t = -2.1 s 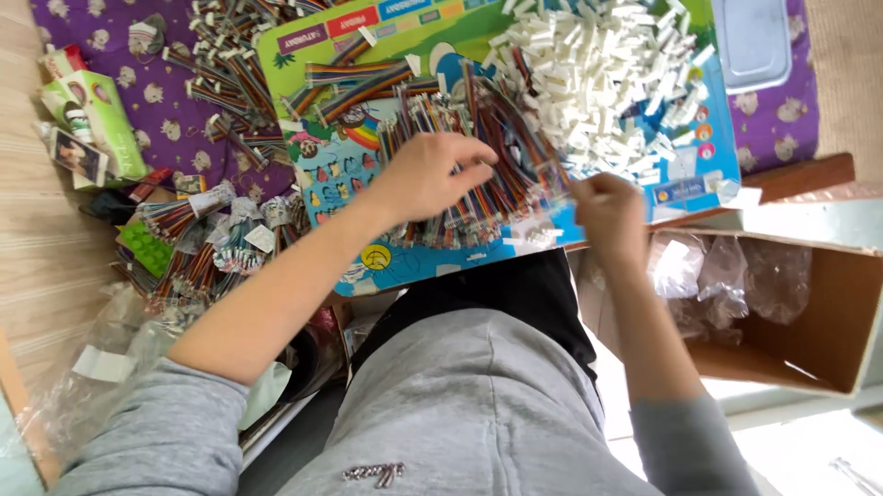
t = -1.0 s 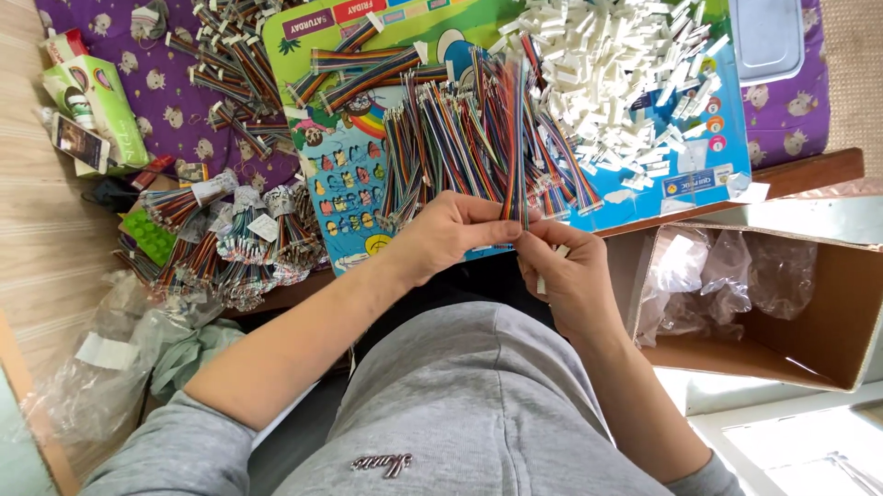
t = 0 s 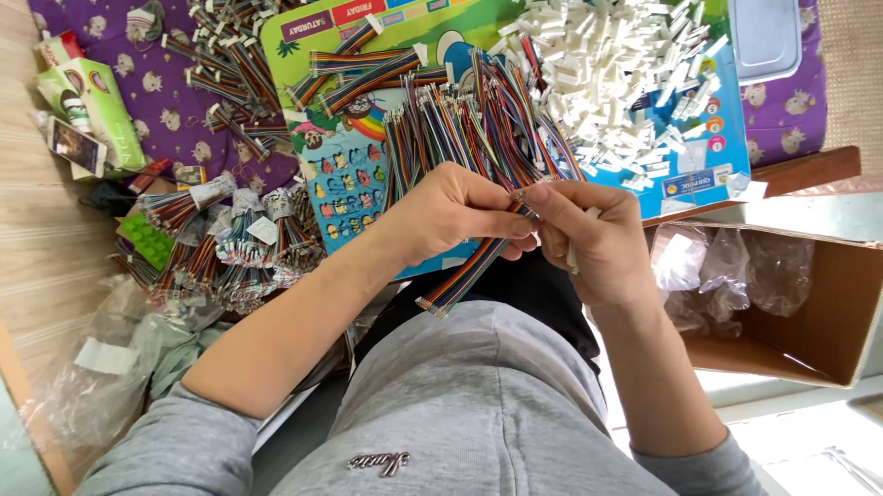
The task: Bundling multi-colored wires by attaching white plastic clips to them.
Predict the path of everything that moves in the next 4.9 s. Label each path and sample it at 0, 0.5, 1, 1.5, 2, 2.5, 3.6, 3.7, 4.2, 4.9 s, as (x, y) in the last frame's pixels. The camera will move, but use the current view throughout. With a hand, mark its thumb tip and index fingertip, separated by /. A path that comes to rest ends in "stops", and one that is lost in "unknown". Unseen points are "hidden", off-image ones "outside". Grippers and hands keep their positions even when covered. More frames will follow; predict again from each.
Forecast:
multi-colored ribbon wire: (476, 259) (464, 247) (445, 252) (450, 253) (446, 264) (432, 250) (434, 252) (432, 254) (431, 254) (440, 251)
handful of white plastic clips: (577, 245) (566, 250) (552, 259) (566, 267) (556, 277) (568, 279) (570, 288) (569, 289) (570, 288) (555, 269)
white plastic clip: hidden hidden hidden hidden (508, 235) (520, 246) (522, 255) (521, 257) (522, 254) (515, 239)
left hand: (532, 233)/(534, 233) (526, 222)/(526, 221) (507, 243)/(514, 241) (509, 241)/(517, 240) (507, 270)/(516, 270) (492, 258)/(500, 260) (492, 267)/(495, 270) (493, 266)/(496, 270) (493, 260)/(503, 265) (490, 248)/(492, 267)
right hand: (537, 189)/(525, 193) (534, 189)/(530, 189) (525, 217)/(522, 197) (525, 246)/(523, 226) (514, 250)/(504, 232) (527, 253)/(519, 238) (526, 262)/(518, 245) (525, 266)/(519, 248) (525, 261)/(518, 246) (508, 248)/(511, 238)

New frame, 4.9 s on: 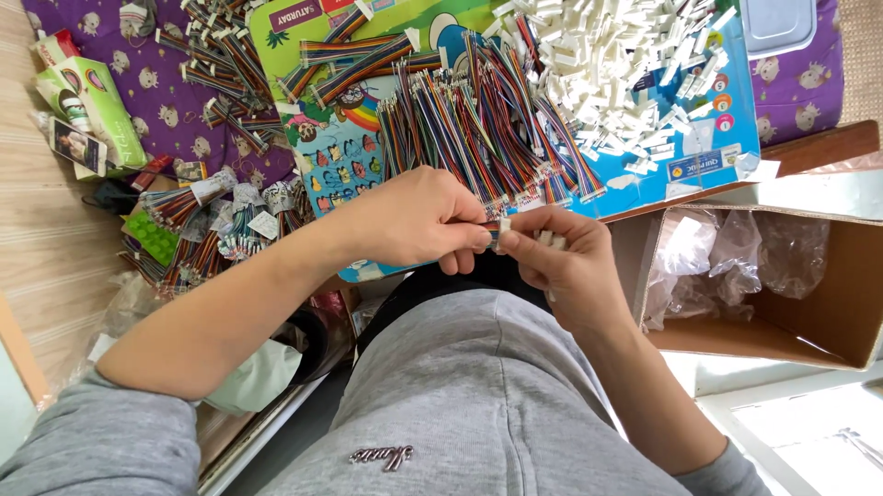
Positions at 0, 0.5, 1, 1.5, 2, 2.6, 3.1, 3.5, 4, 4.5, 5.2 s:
multi-colored ribbon wire: (428, 245) (441, 227) (414, 142) (391, 71) (380, 80) stops
multi-colored ribbon wire: hidden hidden (567, 149) (561, 147) (547, 125) (495, 161) (484, 270) (481, 272) (459, 251) (440, 274) (442, 270)
handful of white plastic clips: (552, 259) (562, 245) (563, 253) (563, 261) (564, 268) hidden hidden hidden (573, 233) (558, 245) (531, 268)
white plastic clip: (504, 231) (516, 209) (491, 212) (420, 27) stops
left hand: (483, 240)/(486, 259) (497, 217)/(497, 234) (487, 214)/(481, 231) (458, 84)/(458, 98) (538, 169)/(533, 183) (510, 144)/(522, 149) (545, 230)/(531, 240) (541, 237)/(539, 238) (528, 207)/(525, 213) (507, 262)/(511, 265) (504, 254)/(507, 256)
right hand: (503, 238)/(507, 228) (512, 218)/(520, 209) (510, 228)/(513, 216) (575, 190)/(587, 199) (538, 215)/(522, 226) (503, 256)/(498, 267) (540, 166)/(538, 201) (540, 185)/(537, 208) (571, 161)/(530, 171) (536, 219)/(508, 174) (506, 213)/(503, 207)

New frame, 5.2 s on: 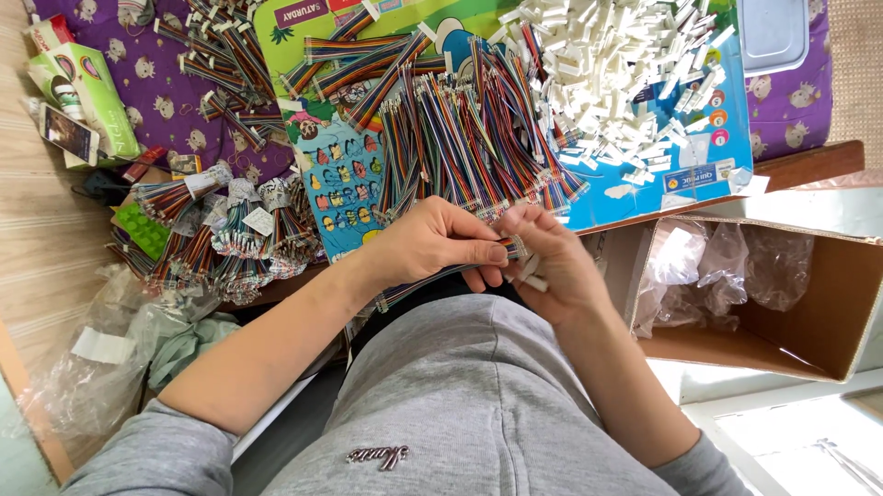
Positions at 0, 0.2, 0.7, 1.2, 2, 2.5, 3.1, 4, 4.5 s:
multi-colored ribbon wire: (444, 273) (436, 271) (431, 276) (420, 265) (420, 265) (430, 257) (449, 237) (345, 67) (345, 67)
multi-colored ribbon wire: hidden hidden hidden hidden hidden hidden hidden (541, 159) (567, 169)
handful of white plastic clips: (531, 274) (529, 282) (548, 297) (559, 288) (557, 278) (546, 274) (540, 276) (599, 248) (579, 260)
white plastic clip: hidden hidden (494, 248) (508, 256) (505, 250) (504, 243) (505, 224) (382, 19) (382, 19)
left hand: (507, 259)/(510, 262) (498, 260)/(499, 265) (496, 268)/(494, 274) (486, 266)/(485, 271) (480, 262)/(486, 268) (481, 253)/(483, 271) (488, 229)/(472, 252) (480, 160)/(490, 155) (486, 164)/(490, 139)
right hand: (508, 218)/(505, 212) (499, 234)/(490, 234) (499, 264)/(490, 247) (519, 257)/(504, 237) (505, 254)/(502, 240) (497, 250)/(500, 239) (498, 229)/(504, 221) (574, 188)/(576, 204) (612, 197)/(609, 208)

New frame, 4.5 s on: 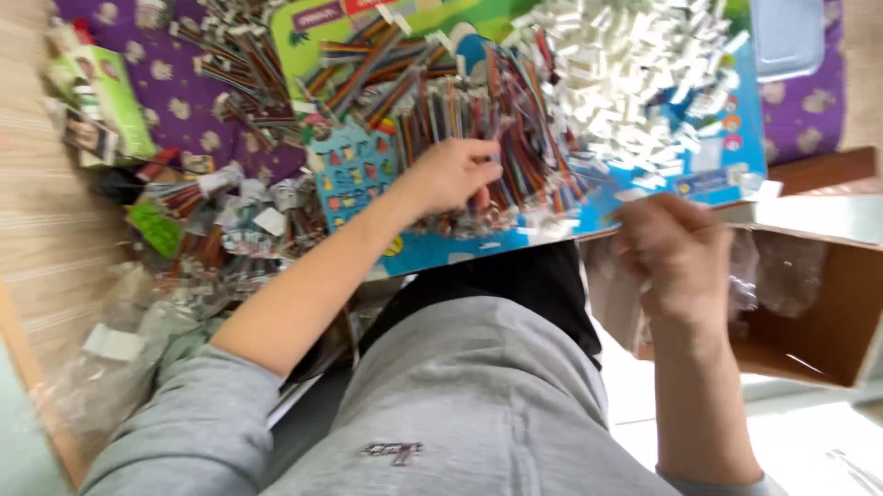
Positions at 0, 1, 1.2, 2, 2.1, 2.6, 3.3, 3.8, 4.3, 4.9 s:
multi-colored ribbon wire: (579, 179) (542, 154) (546, 152) (505, 180) (518, 164) (510, 198) (490, 265) (483, 266) (478, 266) (458, 233)
handful of white plastic clips: (590, 270) (551, 291) (558, 286) (548, 294) (552, 291) hidden hidden (576, 248) (558, 250) (560, 237)
left hand: (498, 172)/(502, 147) (553, 200)/(564, 192) (552, 212)/(563, 205) (507, 127)/(524, 130) (542, 183)/(553, 185) (533, 174)/(539, 187) (536, 230)/(540, 232) (531, 232)/(534, 234) (527, 221)/(532, 231) (505, 200)/(511, 207)
right hand: (624, 208)/(621, 219) (524, 246)/(519, 259) (532, 233)/(524, 247) (516, 252)/(519, 271) (525, 249)/(523, 267) (541, 252)/(520, 229) (536, 182)/(533, 191) (545, 185)/(537, 215) (523, 178)/(520, 188) (557, 204)/(530, 192)

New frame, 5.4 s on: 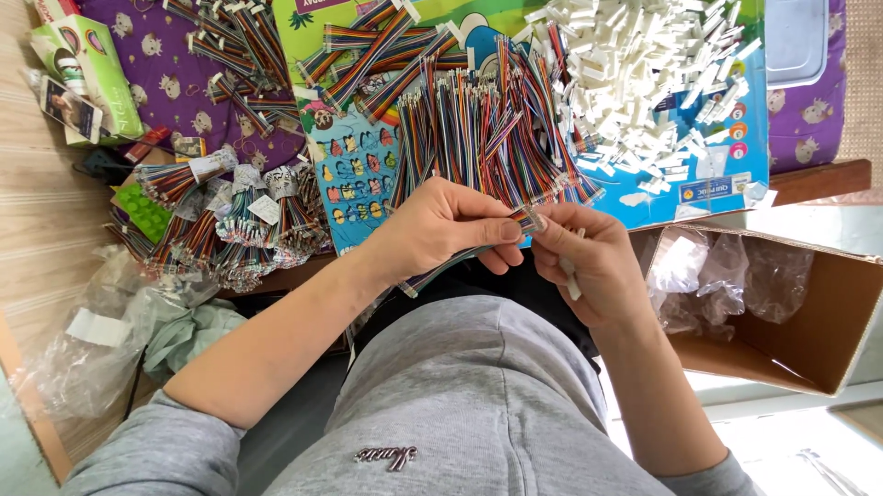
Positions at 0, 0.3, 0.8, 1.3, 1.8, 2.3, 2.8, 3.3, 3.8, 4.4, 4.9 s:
multi-colored ribbon wire: (466, 254) (475, 264) (448, 260) (441, 253) (444, 253) (446, 257) (449, 258) (444, 253) (450, 254) (436, 271) (447, 274)
handful of white plastic clips: (571, 271) (575, 295) (595, 297) (591, 291) (589, 286) (589, 298) (589, 288) (581, 275) (579, 283) (578, 294) (571, 266)
white plastic clip: (550, 225) (547, 237) (542, 258) (535, 254) (538, 254) (545, 256) (543, 254) (538, 243) (538, 245) (536, 257) (538, 253)
left hand: (522, 233)/(528, 238) (536, 252)/(540, 252) (513, 263)/(513, 265) (507, 259)/(511, 266) (508, 257)/(512, 269) (514, 257)/(515, 275) (510, 252)/(510, 273) (505, 249)/(509, 268) (512, 244)/(525, 257) (503, 232)/(510, 256) (505, 245)/(492, 262)
right hand: (537, 225)/(529, 219) (535, 246)/(521, 236) (547, 253)/(535, 232) (539, 261)/(532, 235) (541, 262)/(537, 244) (549, 258)/(538, 242) (537, 259)/(537, 243) (531, 247)/(534, 234) (527, 251)/(531, 240) (530, 259)/(528, 248) (523, 254)/(524, 241)

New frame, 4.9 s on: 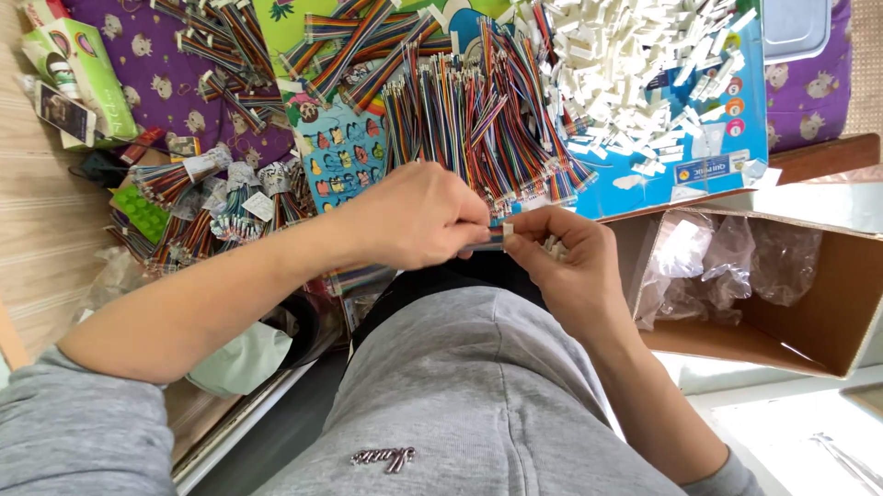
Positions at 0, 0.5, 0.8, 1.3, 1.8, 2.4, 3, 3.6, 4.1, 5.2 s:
multi-colored ribbon wire: (417, 259) (445, 241) (457, 234) (354, 45) (334, 36) stops
multi-colored ribbon wire: hidden hidden hidden hidden (464, 147) (446, 138) (493, 125) (502, 128) (472, 169) (472, 255)
handful of white plastic clips: (556, 249) (556, 248) (549, 261) hidden hidden (524, 257) hidden hidden hidden (564, 265)
white plastic clip: (508, 234) (508, 233) (513, 220) (406, 29) (384, 14) stops
left hand: (487, 230)/(475, 248) (488, 239)/(467, 251) (491, 223)/(484, 236) (391, 48)/(393, 66) (459, 174)/(422, 194) (456, 157)/(491, 160) (523, 202)/(524, 198) (525, 195)/(532, 192) (463, 89)/(483, 74) (527, 222)/(529, 219)
right hand: (507, 239)/(508, 225) (510, 239)/(513, 226) (509, 225)/(512, 215) (556, 182)/(555, 197) (483, 199)/(483, 209) (481, 203)/(475, 217) (496, 220)/(502, 246) (500, 222)/(507, 252) (486, 259)/(464, 266) (528, 169)/(514, 176)

